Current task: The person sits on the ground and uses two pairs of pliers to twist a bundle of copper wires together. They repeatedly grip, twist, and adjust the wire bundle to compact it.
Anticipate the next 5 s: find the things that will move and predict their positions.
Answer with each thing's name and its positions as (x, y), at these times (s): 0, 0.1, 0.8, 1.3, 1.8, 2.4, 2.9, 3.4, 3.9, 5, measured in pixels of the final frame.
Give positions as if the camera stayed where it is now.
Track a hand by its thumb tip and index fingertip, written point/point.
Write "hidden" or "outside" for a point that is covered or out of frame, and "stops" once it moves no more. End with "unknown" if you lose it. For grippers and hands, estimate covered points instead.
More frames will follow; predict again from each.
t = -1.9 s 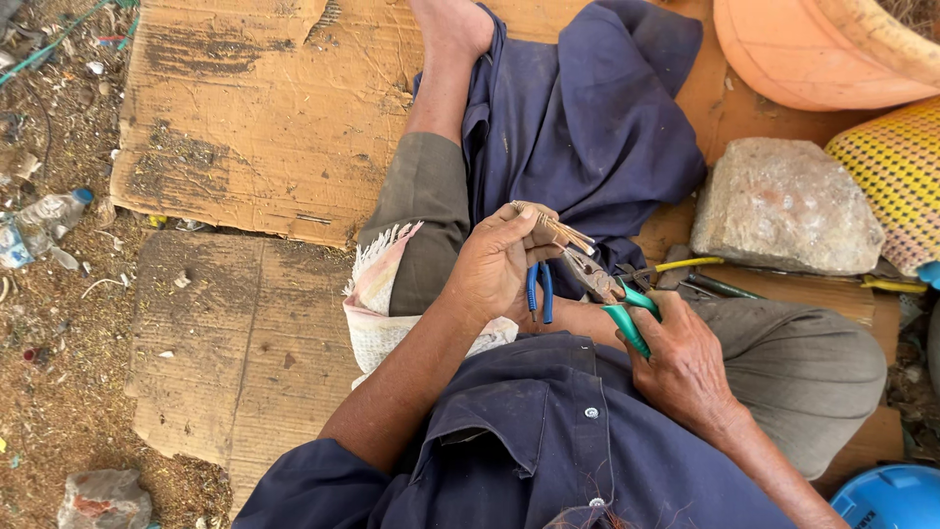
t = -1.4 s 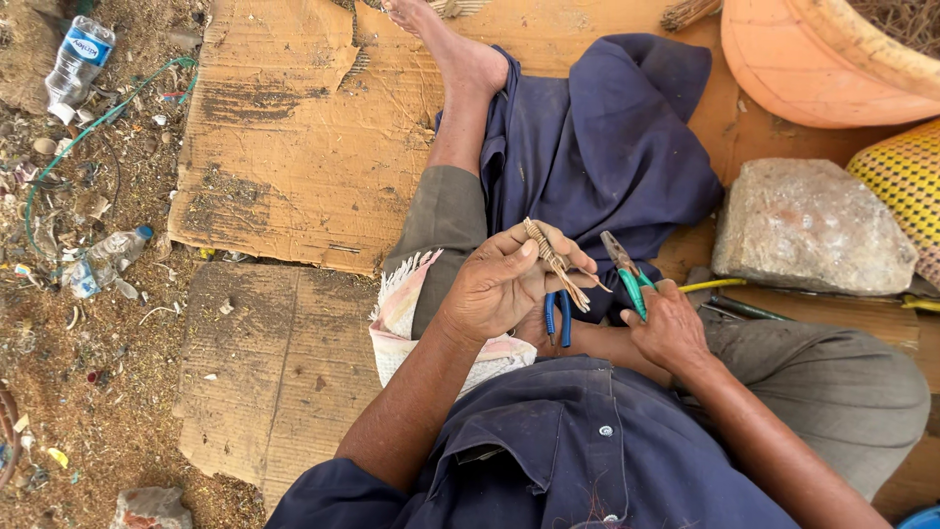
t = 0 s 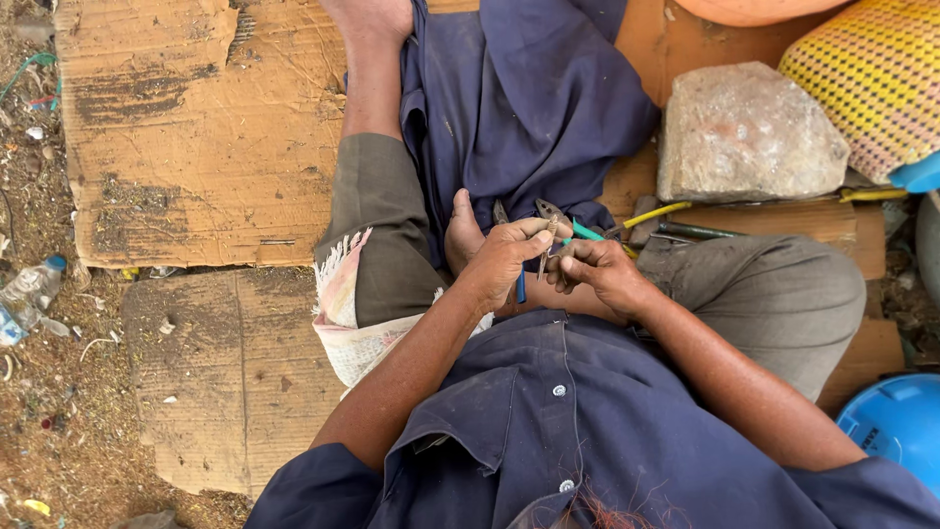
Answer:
copper wire bundle: (549, 244) (552, 246) (595, 216) (612, 215) (615, 218) (610, 217) (621, 212) (642, 218) (632, 216) (583, 192)
green-handled pliers: (573, 226) (573, 226) (573, 226) (573, 226) (573, 226) (573, 226) (573, 226) (573, 226) (573, 226) (613, 235)
blue-handled pliers: (514, 262) (514, 262) (513, 265) (525, 255) (530, 243) (547, 259) (550, 232) (567, 250) (571, 250) (549, 248)
left hand: (549, 232)/(569, 234) (550, 235)/(567, 235) (525, 255)/(496, 228) (530, 255)/(520, 253) (530, 256)/(536, 247) (551, 267)/(558, 253) (542, 276)/(547, 259) (562, 293)/(559, 278) (570, 293)/(567, 278) (570, 258)/(570, 270)
right hand: (561, 262)/(550, 265) (565, 259)/(556, 267) (606, 222)/(599, 241) (627, 218)/(618, 248) (626, 223)/(606, 248) (615, 226)/(592, 236) (630, 223)/(600, 222) (627, 224)/(608, 223) (616, 219)/(601, 217) (624, 279)/(637, 249)

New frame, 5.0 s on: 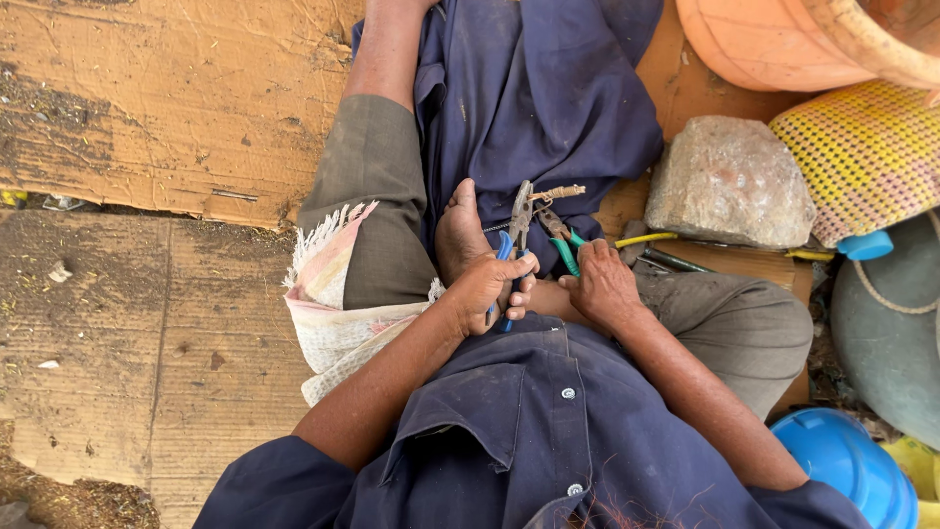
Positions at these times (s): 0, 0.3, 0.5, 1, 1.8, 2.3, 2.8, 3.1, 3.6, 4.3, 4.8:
copper wire bundle: (555, 194) (541, 182) (549, 181) (558, 187) (613, 216) (635, 243) (609, 219) (580, 188) (568, 194) (591, 220) (566, 194)
green-handled pliers: (562, 241) (600, 246) (586, 261) (582, 258) (665, 231) (701, 227) (675, 209) (634, 203) (620, 225) (659, 232) (622, 214)
blue-handled pliers: (514, 244) (513, 245) (520, 246) (525, 247) (549, 264) (562, 280) (566, 264) (555, 234) (546, 224) (555, 248) (549, 224)
left hand: (531, 257)/(530, 269) (528, 246)/(533, 262) (534, 245)/(541, 261) (541, 250)/(545, 268) (562, 284)/(548, 297) (565, 307)/(554, 310) (563, 281)/(555, 277) (570, 256)/(564, 263) (564, 247)/(558, 262) (561, 271)/(562, 277) (561, 244)/(552, 250)
right hand: (567, 284)/(582, 257) (592, 279)/(600, 281) (603, 286)/(587, 292) (597, 274)/(581, 284) (678, 270)/(698, 249) (762, 256)/(733, 222) (734, 242)/(720, 213) (672, 246)/(666, 224) (655, 277)/(649, 255) (708, 275)/(688, 248) (659, 267)/(653, 245)

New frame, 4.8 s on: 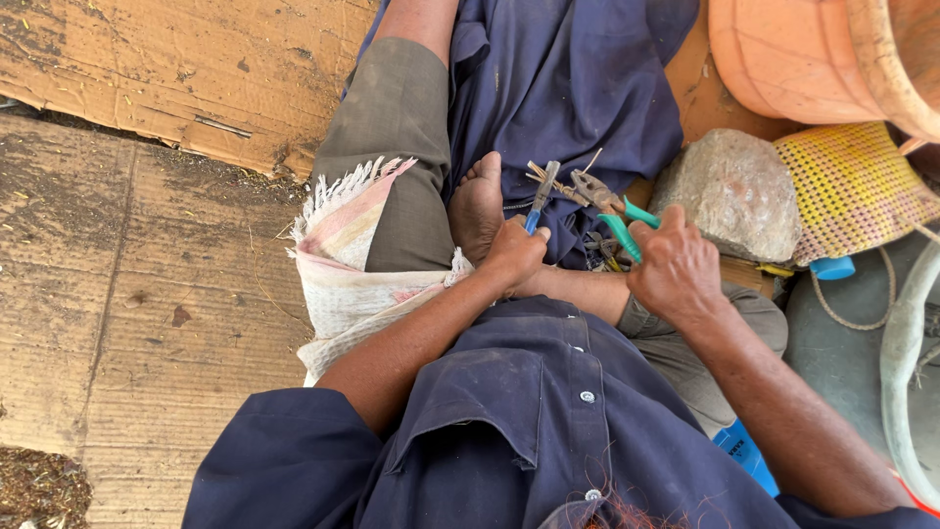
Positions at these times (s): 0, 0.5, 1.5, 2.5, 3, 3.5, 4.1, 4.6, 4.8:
copper wire bundle: (558, 187) (535, 183) (572, 187) (558, 168) (574, 159) (584, 183) (549, 219) (540, 179) (548, 184)
green-handled pliers: (615, 210) (579, 210) (650, 188) (635, 271) (646, 259) (630, 243) (645, 237) (643, 231) (647, 265)
blue-handled pliers: (535, 215) (526, 214) (534, 218) (534, 187) (541, 181) (542, 214) (511, 239) (503, 206) (508, 207)
left hand: (545, 236)/(534, 241) (549, 220)/(544, 240) (551, 230)/(534, 243) (568, 201)/(558, 188) (562, 191)/(547, 186) (549, 259)/(533, 253) (520, 272)/(506, 271) (512, 242)/(496, 238) (517, 235)/(502, 224)
right hand: (643, 264)/(638, 243) (601, 261)/(603, 246) (688, 226)/(679, 205) (687, 305)/(628, 320) (672, 318)/(596, 310) (660, 273)/(665, 244) (705, 250)/(705, 219) (675, 267)/(689, 255) (665, 301)/(645, 315)

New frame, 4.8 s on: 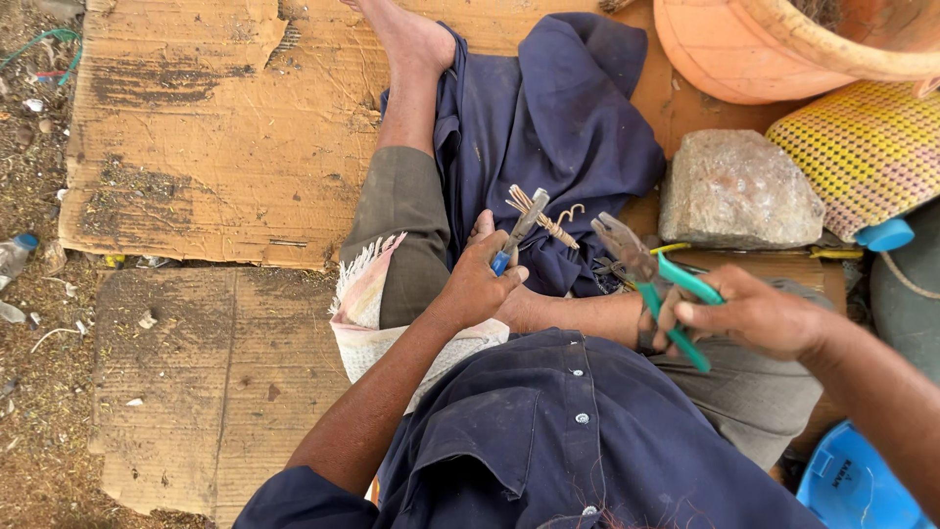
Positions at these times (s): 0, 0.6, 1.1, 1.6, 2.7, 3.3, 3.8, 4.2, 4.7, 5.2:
copper wire bundle: (543, 219) (552, 220) (566, 221) (548, 212) (543, 206) (556, 234) (561, 239) (548, 206) (493, 195) (504, 213)
green-handled pliers: (651, 276) (630, 296) (626, 280) (607, 263) (613, 280) (650, 265) (657, 262) (640, 283) (612, 249) (601, 231)
blue-handled pliers: (511, 247) (521, 245) (532, 245) (515, 254) (523, 237) (521, 268) (529, 272) (525, 246) (482, 243) (490, 257)
short bent copper wire strand: hidden hidden hidden hidden hidden hidden hidden (563, 255) (547, 267) (547, 269)
left hand: (525, 270)/(508, 263) (532, 262)/(519, 250) (532, 263)/(524, 250) (531, 293)/(519, 280) (537, 267)/(527, 262) (529, 294)/(542, 270) (536, 299)/(538, 286) (540, 273)/(537, 265) (510, 261)/(504, 254) (513, 273)/(506, 271)
right hand: (673, 310)/(663, 327) (681, 327)/(651, 355) (640, 320)/(641, 333) (660, 284)/(653, 272) (650, 314)/(639, 298) (711, 267)/(710, 264) (713, 261)/(717, 257) (674, 317)/(661, 295) (622, 282)/(634, 272) (561, 279)/(566, 266)

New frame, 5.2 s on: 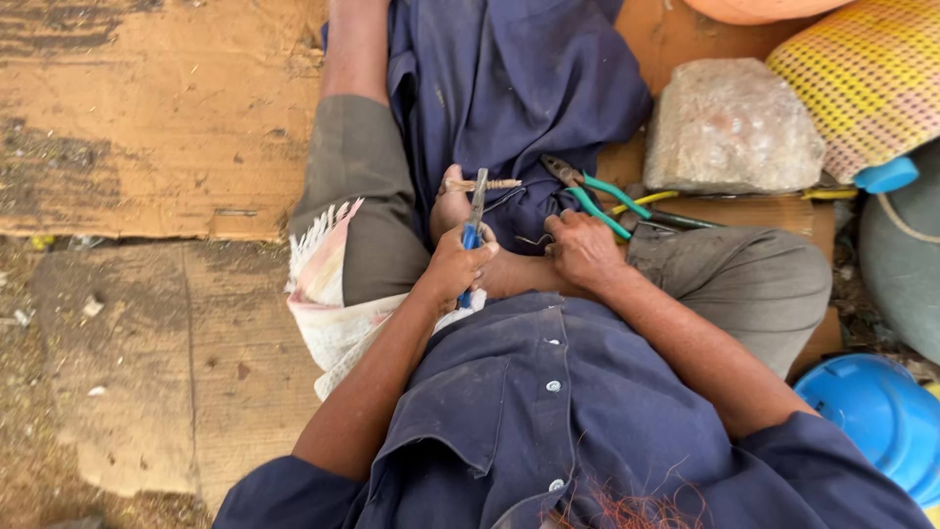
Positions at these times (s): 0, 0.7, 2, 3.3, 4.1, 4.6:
copper wire bundle: (483, 184) (489, 187) (559, 197) (532, 236) stops
blue-handled pliers: (472, 232) (475, 230) (521, 225) (500, 220) stops
left hand: (497, 248)/(489, 246) (500, 246)/(493, 248) (511, 245)/(500, 229) (525, 223)/(548, 242) (527, 231)/(549, 248) (527, 234)/(539, 250)
right hand: (550, 249)/(555, 235) (752, 46)/(759, 15) (562, 213)/(561, 219) (563, 223)/(560, 215) (562, 227)/(564, 221) (615, 212)/(625, 205)

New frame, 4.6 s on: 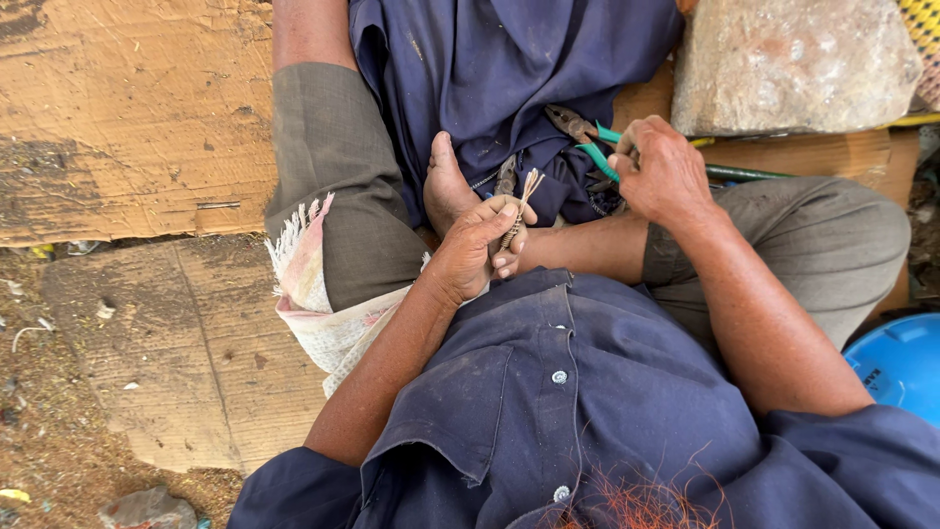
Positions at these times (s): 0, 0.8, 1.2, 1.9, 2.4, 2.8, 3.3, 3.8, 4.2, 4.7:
copper wire bundle: (520, 209) (525, 200) (534, 192) (544, 195) (549, 203) (558, 220) (568, 226) (554, 206) stops
green-handled pliers: (595, 141) (624, 134) (643, 202) (642, 208) (649, 220) (661, 250) (669, 256) (650, 236) stops
left hand: (510, 204)/(526, 220) (523, 205)/(533, 202) (532, 199)/(543, 198) (539, 206)/(552, 204) (549, 214)/(553, 210) (546, 235)/(546, 228) (556, 233)/(557, 229) (546, 211)/(555, 219) stops
right hand: (614, 165)/(626, 155) (645, 178)/(652, 164) (644, 254)/(641, 224) (645, 261)/(638, 225) (651, 268)/(653, 238) (663, 279)/(683, 304) (684, 268)/(704, 299) (648, 286)/(644, 268) (634, 283)/(637, 256) (631, 281)/(640, 255)

